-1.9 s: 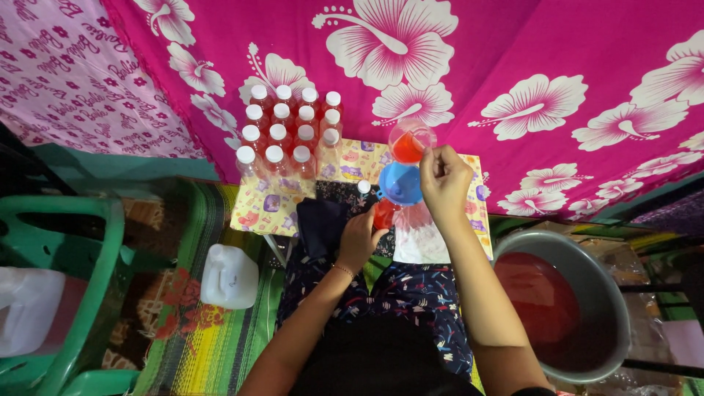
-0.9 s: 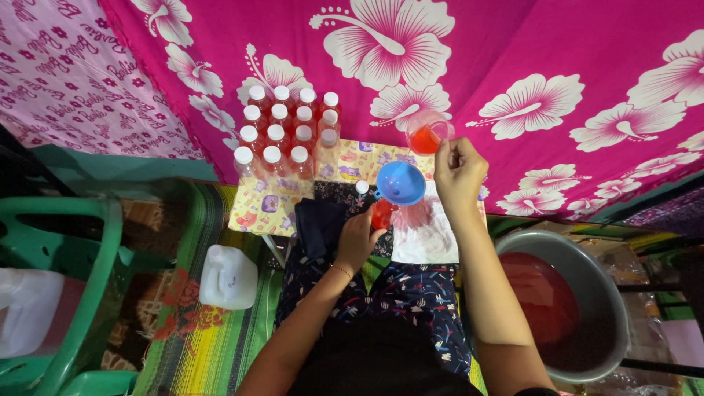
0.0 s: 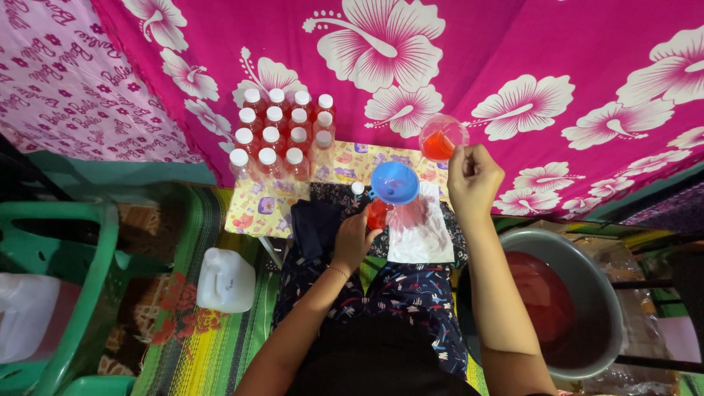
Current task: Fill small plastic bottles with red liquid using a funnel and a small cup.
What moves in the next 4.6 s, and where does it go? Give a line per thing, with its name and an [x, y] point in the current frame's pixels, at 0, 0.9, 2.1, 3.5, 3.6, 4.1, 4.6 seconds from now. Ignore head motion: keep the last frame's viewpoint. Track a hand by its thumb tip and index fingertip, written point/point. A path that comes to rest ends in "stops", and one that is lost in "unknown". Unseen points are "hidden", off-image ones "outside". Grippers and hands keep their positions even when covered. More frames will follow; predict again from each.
small clear plastic measuring cup: [442, 139] [438, 147] [411, 141] [409, 130] [409, 129] [422, 130] [432, 131]
right hand: [459, 149]/[455, 164] [458, 156]/[453, 173] [430, 149]/[429, 167] [427, 137]/[424, 155] [428, 136]/[424, 155] [438, 137]/[434, 154] [448, 139]/[444, 155]

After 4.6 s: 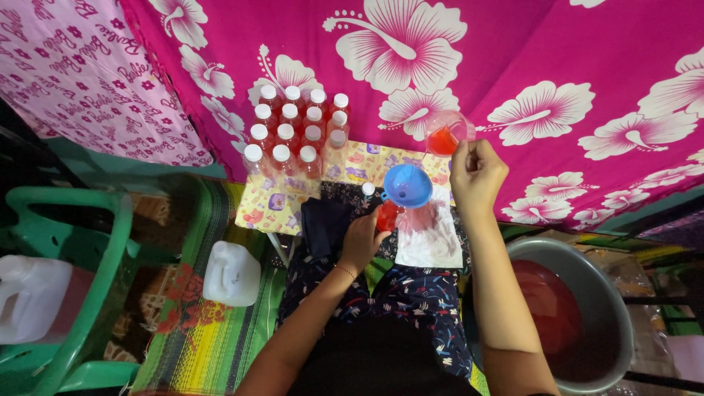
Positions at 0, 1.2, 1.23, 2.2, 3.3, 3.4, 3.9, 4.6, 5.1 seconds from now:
small clear plastic measuring cup: [448, 134] [462, 142] [462, 142] [437, 146] [423, 139] [423, 138] [422, 133] [427, 129] [433, 130]
right hand: [464, 143]/[459, 158] [481, 154]/[474, 170] [480, 154]/[474, 170] [455, 158]/[451, 176] [439, 148]/[436, 167] [438, 148]/[434, 165] [437, 142]/[433, 161] [442, 138]/[439, 158] [449, 139]/[444, 156]

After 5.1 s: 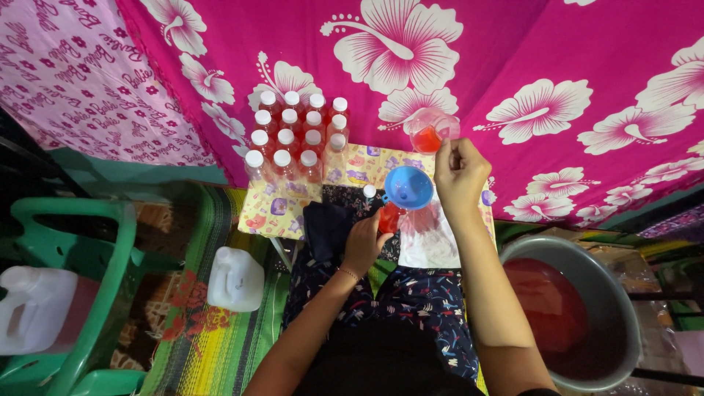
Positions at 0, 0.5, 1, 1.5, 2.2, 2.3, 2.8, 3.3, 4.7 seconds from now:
small clear plastic measuring cup: [432, 132] [444, 133] [454, 137] [462, 143] [464, 151] [464, 153] [459, 154] [430, 159] [437, 154]
right hand: [448, 140]/[444, 158] [458, 142]/[452, 158] [466, 146]/[458, 162] [476, 155]/[469, 171] [479, 163]/[471, 180] [479, 163]/[471, 181] [476, 165]/[468, 182] [455, 160]/[449, 172] [458, 155]/[457, 167]

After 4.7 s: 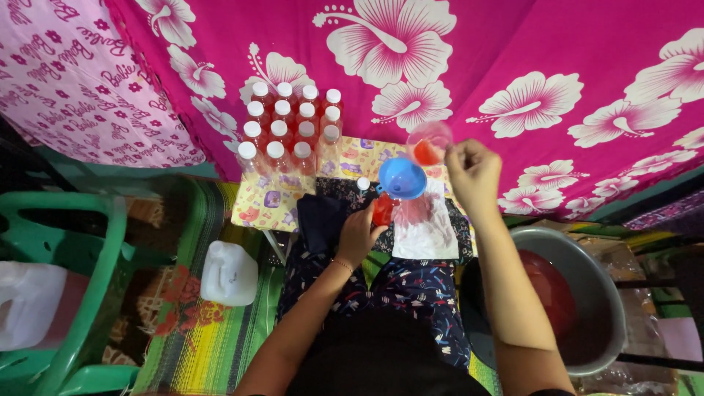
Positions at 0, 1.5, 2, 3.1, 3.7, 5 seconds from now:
small clear plastic measuring cup: [429, 144] [432, 159] stops
left hand: [388, 227]/[374, 202] [374, 185]/[371, 176] [391, 227]/[372, 199] [384, 228]/[373, 202] stops
right hand: [450, 146]/[449, 158] [447, 165]/[446, 182] [449, 165]/[450, 184] stops

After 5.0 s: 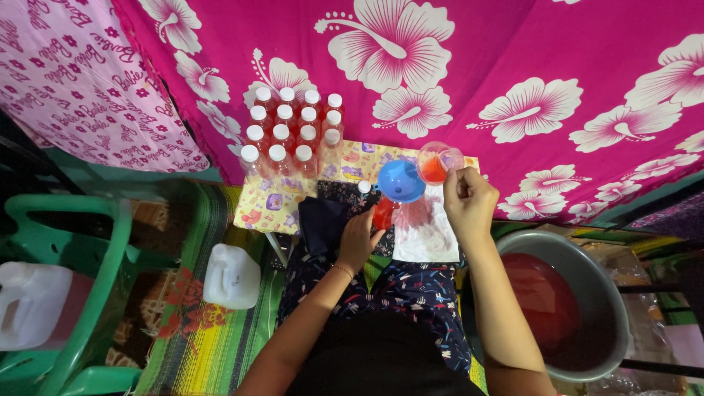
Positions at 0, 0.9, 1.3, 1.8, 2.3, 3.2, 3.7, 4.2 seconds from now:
small clear plastic measuring cup: [438, 163] [439, 164] [439, 164] [431, 167] [418, 162] stops
right hand: [453, 171]/[452, 188] [455, 172]/[453, 189] [454, 172]/[452, 188] [445, 175]/[442, 192] [432, 169]/[430, 187] [428, 167]/[428, 185] [426, 165]/[425, 182] [436, 161]/[433, 176]

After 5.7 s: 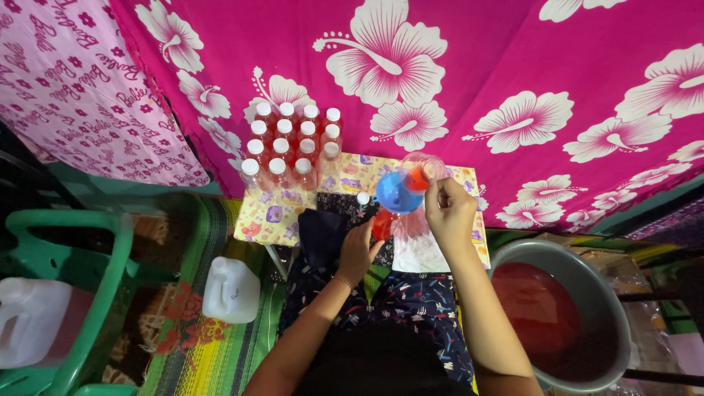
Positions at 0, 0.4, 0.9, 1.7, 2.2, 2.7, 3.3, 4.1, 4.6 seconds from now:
small clear plastic measuring cup: [421, 174] [418, 172] [415, 172] [426, 151] [439, 160] [437, 170] [425, 174] [408, 165] [416, 157]
right hand: [434, 182]/[433, 198] [432, 181]/[430, 197] [426, 179]/[424, 195] [436, 160]/[434, 175] [450, 169]/[447, 185] [449, 179]/[446, 196] [436, 184]/[434, 199] [419, 172]/[418, 188] [425, 165]/[423, 180]

